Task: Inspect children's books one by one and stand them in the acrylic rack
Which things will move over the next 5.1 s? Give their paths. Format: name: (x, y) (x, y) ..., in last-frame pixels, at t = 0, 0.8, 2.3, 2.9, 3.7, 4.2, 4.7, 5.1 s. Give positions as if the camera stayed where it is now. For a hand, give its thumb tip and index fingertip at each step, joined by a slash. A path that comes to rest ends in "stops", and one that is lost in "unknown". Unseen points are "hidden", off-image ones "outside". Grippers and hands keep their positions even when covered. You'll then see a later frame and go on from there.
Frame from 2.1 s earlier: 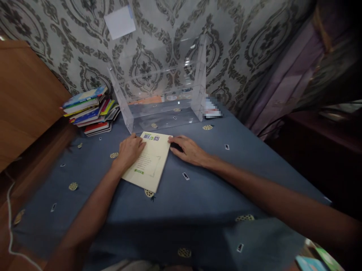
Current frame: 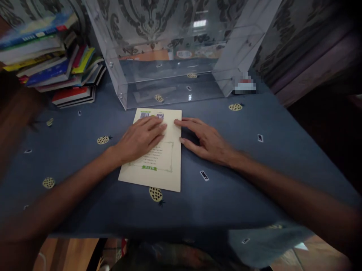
cream and green paperback book: (153, 148) (158, 148) (158, 147) (153, 147) (151, 150) (151, 151) (151, 151) (143, 145)
left hand: (162, 135)/(167, 129) (173, 186)/(178, 178) (158, 153)/(165, 146) (144, 124)/(150, 115) (181, 173)/(187, 159) (178, 203)/(189, 181) (165, 187)/(165, 161) (144, 154)/(138, 141)
right hand: (180, 140)/(171, 123) (185, 149)/(172, 143) (179, 146)/(167, 139) (176, 117)/(166, 106) (172, 118)/(163, 111) (170, 125)/(163, 116) (173, 127)/(166, 119) (184, 166)/(175, 158)

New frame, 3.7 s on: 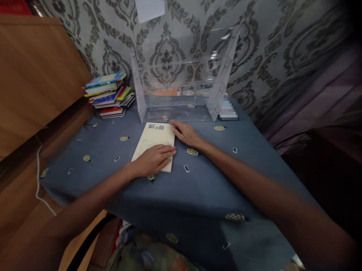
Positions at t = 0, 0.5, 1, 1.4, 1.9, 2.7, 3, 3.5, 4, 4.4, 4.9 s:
cream and green paperback book: (154, 146) (154, 146) (154, 147) (150, 141) (149, 140) (150, 139) (148, 139) (154, 139) (154, 141) (153, 137) (149, 137)
left hand: (170, 160)/(177, 154) (165, 177)/(174, 164) (159, 168)/(162, 153) (149, 146)/(148, 141) (166, 156)/(167, 146) (163, 144)/(167, 145) (167, 155)/(167, 148) (140, 136)/(139, 132) (142, 167)/(142, 146) (136, 153)/(138, 154) (136, 148)/(136, 152)
right hand: (172, 129)/(168, 124) (171, 133)/(167, 128) (172, 135)/(169, 130) (173, 156)/(169, 152) (178, 137)/(171, 136) (176, 138)/(170, 139) (172, 144)/(170, 142) (176, 147)/(173, 143) (179, 146)/(174, 140) (158, 155)/(151, 148) (144, 155)/(138, 149)

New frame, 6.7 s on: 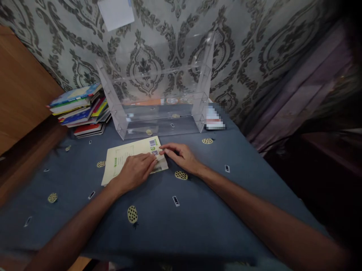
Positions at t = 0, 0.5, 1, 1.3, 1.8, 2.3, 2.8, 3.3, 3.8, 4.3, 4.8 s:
cream and green paperback book: (134, 160) (135, 158) (133, 172) (136, 168) (135, 171) (139, 181) (142, 178) (134, 174) (133, 174) (132, 171) (129, 174)
left hand: (156, 161)/(155, 160) (144, 159)/(142, 153) (135, 159)/(126, 157) (131, 154)/(126, 154) (112, 170)/(116, 170) (118, 177)/(125, 175) (125, 176)/(129, 162) (123, 159)/(130, 150) (140, 151)/(150, 146) (140, 163)/(151, 155) (139, 219)/(147, 198)
right hand: (164, 150)/(157, 149) (160, 161)/(157, 158) (159, 167)/(151, 163) (162, 158)/(162, 145) (163, 199)/(154, 197) (122, 172)/(116, 170) (151, 156)/(146, 148) (151, 161)/(146, 155) (153, 160)/(146, 154) (155, 156)/(148, 153) (154, 158)/(147, 153)

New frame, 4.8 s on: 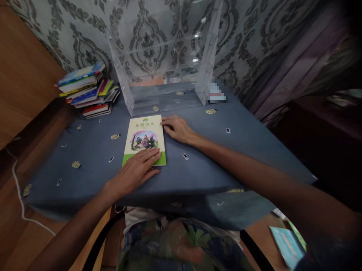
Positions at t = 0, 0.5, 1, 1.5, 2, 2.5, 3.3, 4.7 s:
cream and green paperback book: (145, 140) (143, 142) (144, 141) (146, 141) (152, 135) (146, 136) (145, 135) (140, 137)
left hand: (159, 170)/(164, 154) (157, 164)/(159, 156) (155, 161)/(160, 155) (139, 151)/(140, 142) (150, 143)/(149, 136) (167, 130)/(163, 125) (162, 128)/(162, 131) (135, 161)/(143, 142)
right hand: (165, 127)/(158, 125) (163, 147)/(154, 147) (162, 148)/(155, 150) (166, 143)/(159, 142) (170, 140)/(163, 137) (171, 130)/(169, 138) (180, 116)/(174, 110) (166, 123)/(160, 120)

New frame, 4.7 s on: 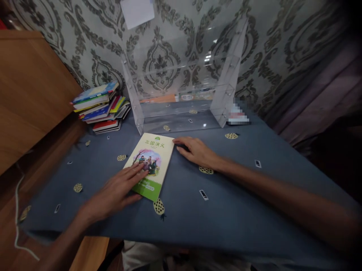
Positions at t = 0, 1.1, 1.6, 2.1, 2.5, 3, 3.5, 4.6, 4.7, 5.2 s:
cream and green paperback book: (148, 163) (153, 165) (154, 164) (150, 164) (151, 163) (152, 162) (150, 164) (151, 162) (150, 161) (155, 157)
left hand: (140, 193)/(151, 171) (160, 193)/(161, 182) (160, 194)/(162, 183) (149, 160)/(152, 152) (148, 147)/(150, 140) (148, 147)/(149, 140) (146, 147)/(149, 141) (136, 144)/(133, 136) (137, 145)/(135, 140) (143, 142)/(145, 136)
right hand: (178, 148)/(171, 143) (176, 177)/(167, 177) (174, 184)/(168, 185) (173, 193)/(164, 192) (167, 162)/(158, 158) (164, 152)/(158, 146) (169, 214)/(155, 208) (170, 180)/(161, 170) (171, 180)/(161, 170) (173, 169)/(173, 146)

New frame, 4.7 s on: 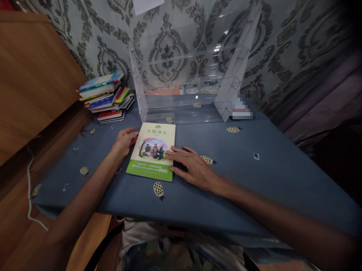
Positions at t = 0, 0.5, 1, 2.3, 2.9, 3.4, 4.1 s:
cream and green paperback book: (153, 150) (157, 145) (170, 130) (172, 152) (170, 154) (165, 152) (163, 153)
left hand: (140, 134)/(138, 129) (147, 130)/(149, 124) (150, 132)/(152, 124) (150, 157)/(163, 151) (175, 152)/(176, 144) (187, 153)/(184, 143) (183, 145)/(178, 149)
right hand: (171, 167)/(162, 157) (174, 156)/(176, 136) (198, 129)/(189, 123) (189, 148)/(183, 137) (182, 167)/(179, 166) (179, 176)/(174, 178) (198, 142)/(191, 136)

